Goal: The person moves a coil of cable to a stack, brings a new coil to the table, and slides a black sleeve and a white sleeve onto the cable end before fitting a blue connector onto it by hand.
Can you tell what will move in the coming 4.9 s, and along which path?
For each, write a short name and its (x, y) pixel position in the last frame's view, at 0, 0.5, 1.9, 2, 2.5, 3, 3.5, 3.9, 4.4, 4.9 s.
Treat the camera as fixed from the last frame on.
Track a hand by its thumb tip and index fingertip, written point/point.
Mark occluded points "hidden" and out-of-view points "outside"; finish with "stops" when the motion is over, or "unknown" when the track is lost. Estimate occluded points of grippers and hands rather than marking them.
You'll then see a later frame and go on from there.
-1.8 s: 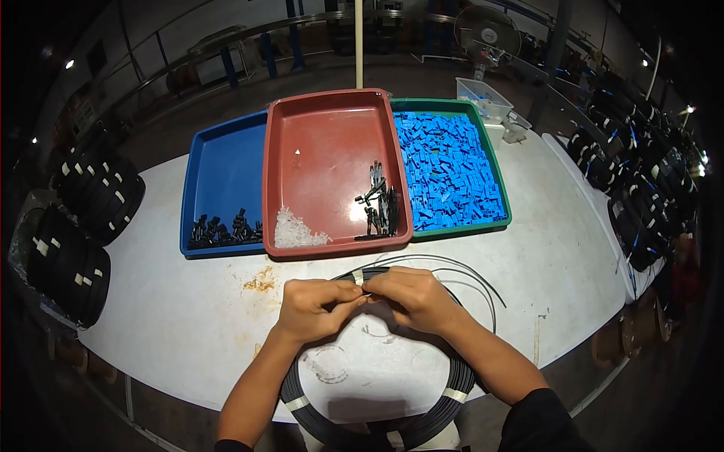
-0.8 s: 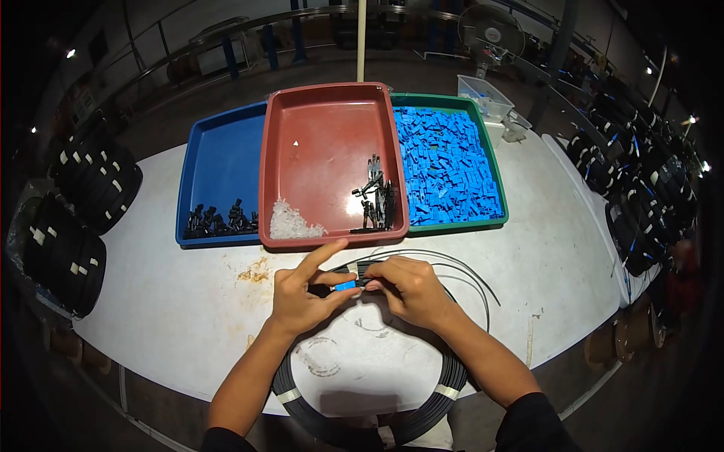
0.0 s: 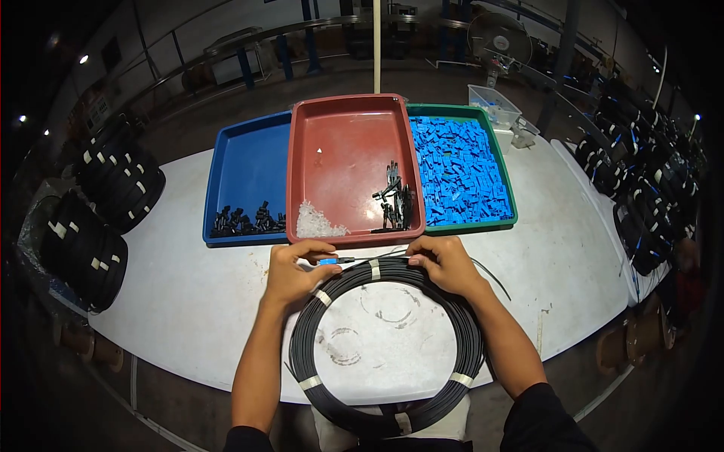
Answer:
black cable coil: (387, 346) (387, 346) (342, 334) (337, 330) (352, 328) (355, 332) (358, 333) (367, 343) (363, 347) (345, 344)
blue connector: (328, 261) (338, 264) (395, 303) (395, 298) (426, 303) (448, 305) (463, 307) (463, 307) hidden hidden
left hand: (338, 268)/(330, 250) (430, 368)/(431, 320) (228, 347)/(252, 241) (223, 330)/(242, 244) (284, 325)/(264, 277) (292, 301)/(273, 269) (324, 278)/(313, 249) (332, 284)/(322, 261) (336, 292)/(319, 267) (262, 265)/(259, 256)
right hand: (409, 260)/(409, 252) (419, 252)/(412, 244) (409, 263)/(432, 205) (402, 267)/(424, 209) (396, 280)/(403, 226) (419, 239)/(431, 219) (434, 222)/(437, 218) (417, 197)/(422, 189) (324, 182)/(325, 177) (310, 229)/(305, 223)

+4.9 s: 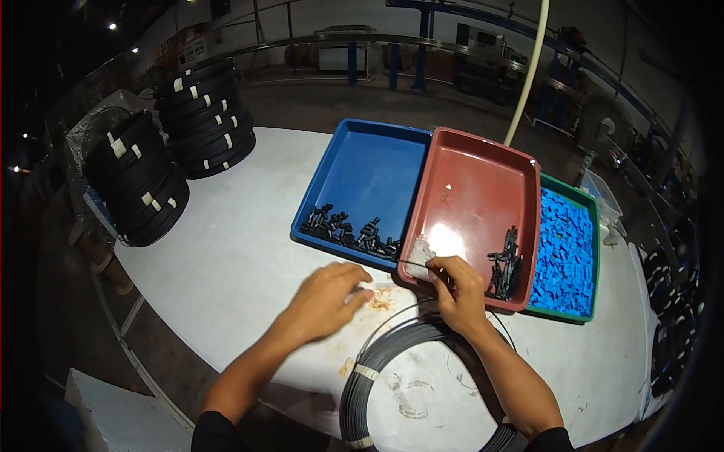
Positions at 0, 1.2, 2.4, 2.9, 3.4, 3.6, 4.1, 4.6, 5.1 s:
black cable coil: (428, 401) (429, 392) (457, 404) stops
short black sleeve: hidden hidden (483, 297) (481, 316) (480, 320) (479, 319) (484, 328) stops
left hand: (368, 294)/(366, 282) (365, 226)/(363, 219) (476, 304)/(479, 292) (474, 321)/(478, 313) (472, 324)/(478, 315) (471, 324)/(477, 314) (476, 329)/(483, 318) stops
right hand: (434, 274)/(433, 267) (420, 297)/(413, 282) (514, 304)/(513, 305) (505, 325)/(508, 323) (503, 327)/(506, 323) (503, 328)/(506, 325) (497, 334)/(501, 331) (499, 329)/(503, 325) (492, 333)/(498, 325)

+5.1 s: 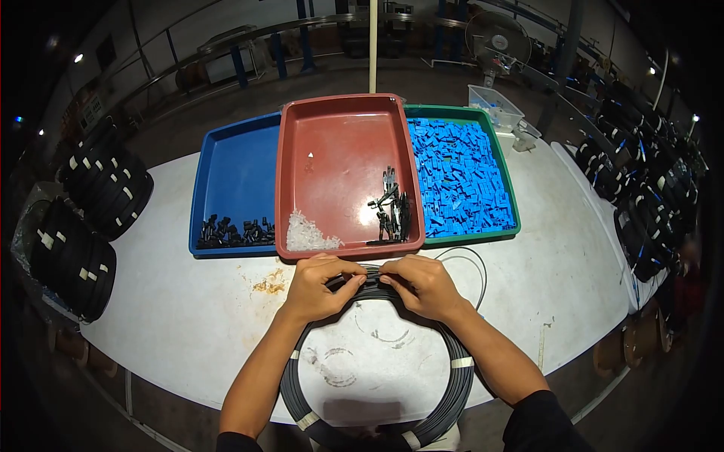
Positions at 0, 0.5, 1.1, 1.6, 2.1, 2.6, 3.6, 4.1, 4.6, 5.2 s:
black cable coil: (377, 360) (376, 360) (380, 363) (378, 351) (373, 337) (374, 337) (376, 347) (377, 365) stops
long black connector body: hidden hidden hidden hidden hidden (381, 178) (370, 170) (345, 257) (360, 283) (365, 282)
left hand: (362, 277)/(362, 270) (367, 282)/(360, 275) (355, 272)/(350, 267) (370, 225)/(370, 214) (368, 189)/(371, 177) (376, 177)/(380, 165) (371, 179)/(366, 163) (345, 265)/(349, 240) (354, 285)/(358, 267) (354, 286)/(357, 269)
right hand: (382, 281)/(383, 271) (381, 291)/(376, 276) (386, 287)/(381, 278) (386, 287)/(383, 281) (385, 284)/(383, 278) (386, 287)/(383, 277) (388, 285)/(386, 280) (385, 290)/(382, 282) stops

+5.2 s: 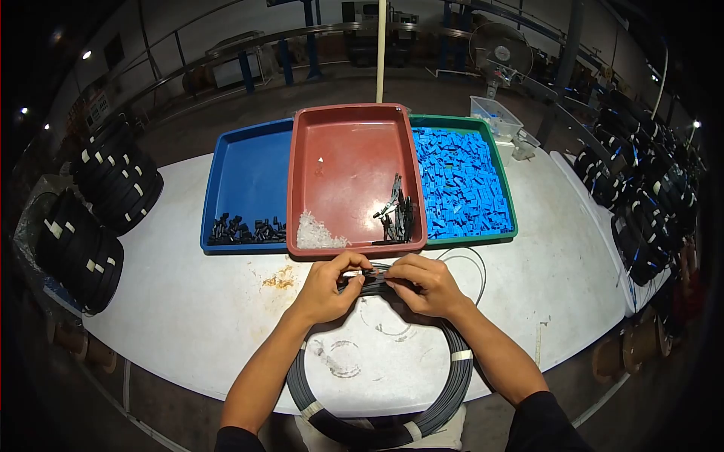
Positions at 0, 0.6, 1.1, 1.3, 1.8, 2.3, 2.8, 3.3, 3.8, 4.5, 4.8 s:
left hand: (361, 280)/(364, 264) (366, 282)/(368, 253) (368, 282)/(368, 258) (367, 282)/(368, 259) (368, 281)/(368, 262) (369, 282)/(368, 265) (370, 282)/(371, 271) (374, 287)/(372, 275) (373, 289)/(370, 277) (375, 294)/(374, 281) (376, 295)/(377, 285)

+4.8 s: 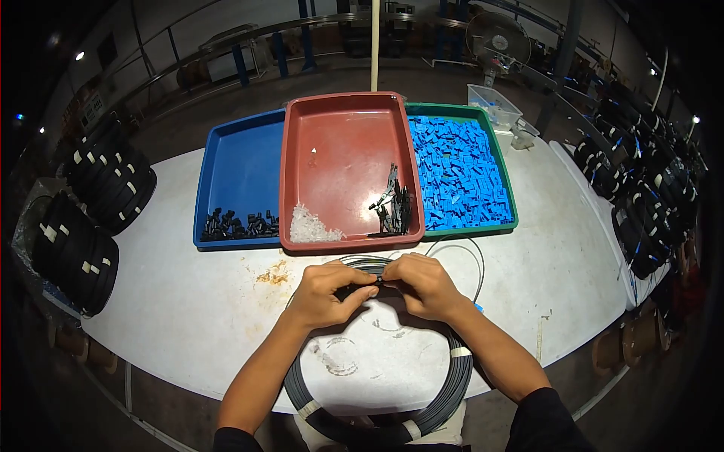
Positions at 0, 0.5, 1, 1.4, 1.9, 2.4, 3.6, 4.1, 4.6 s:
left hand: (371, 291)/(372, 281) (375, 294)/(379, 287) (375, 292)/(378, 282) (375, 291)/(375, 282) (373, 289)/(373, 282) (375, 288)/(373, 281) (377, 287)/(374, 279) (371, 290)/(374, 280) (361, 278)/(356, 266)

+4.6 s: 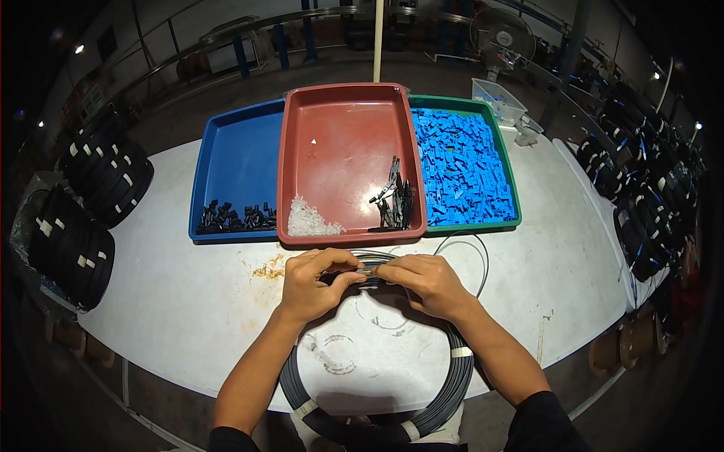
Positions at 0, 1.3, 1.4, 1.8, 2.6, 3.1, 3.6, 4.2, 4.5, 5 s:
black cable coil: (376, 351) (375, 355) (376, 355) (372, 345) (364, 338) (369, 346) (377, 353) stops
translucent white sleeve: hidden hidden hidden hidden hidden (316, 212) (358, 260) (361, 273) stops
left hand: (361, 274)/(355, 262) (286, 222)/(289, 212) (291, 216)/(293, 205) (318, 218)/(327, 205) (313, 217)/(318, 210) (309, 212)/(307, 209) (357, 262)/(357, 250) (355, 272)/(352, 257) (359, 272)/(356, 259) (351, 275)/(361, 267)

